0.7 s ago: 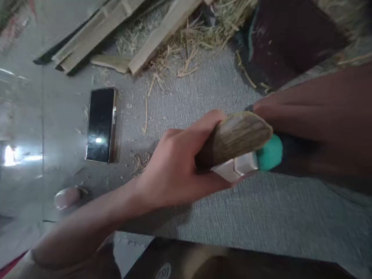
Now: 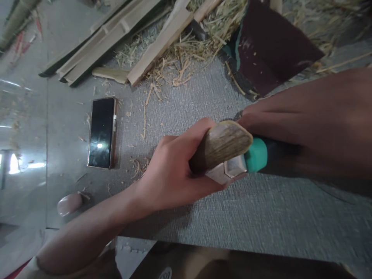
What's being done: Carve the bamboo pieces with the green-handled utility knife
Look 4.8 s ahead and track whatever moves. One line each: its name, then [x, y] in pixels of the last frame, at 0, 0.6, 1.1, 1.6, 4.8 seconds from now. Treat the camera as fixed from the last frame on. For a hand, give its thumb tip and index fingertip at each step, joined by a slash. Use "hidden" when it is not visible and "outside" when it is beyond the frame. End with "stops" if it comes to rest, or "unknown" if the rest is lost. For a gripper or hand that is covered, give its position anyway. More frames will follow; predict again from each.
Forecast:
left hand: [238, 176]/[214, 152] [234, 177]/[213, 153] [231, 178]/[215, 154] [234, 179]/[217, 155] [230, 172]/[215, 150]
right hand: [244, 151]/[234, 135] [246, 153]/[244, 136] [245, 153]/[245, 135] unknown

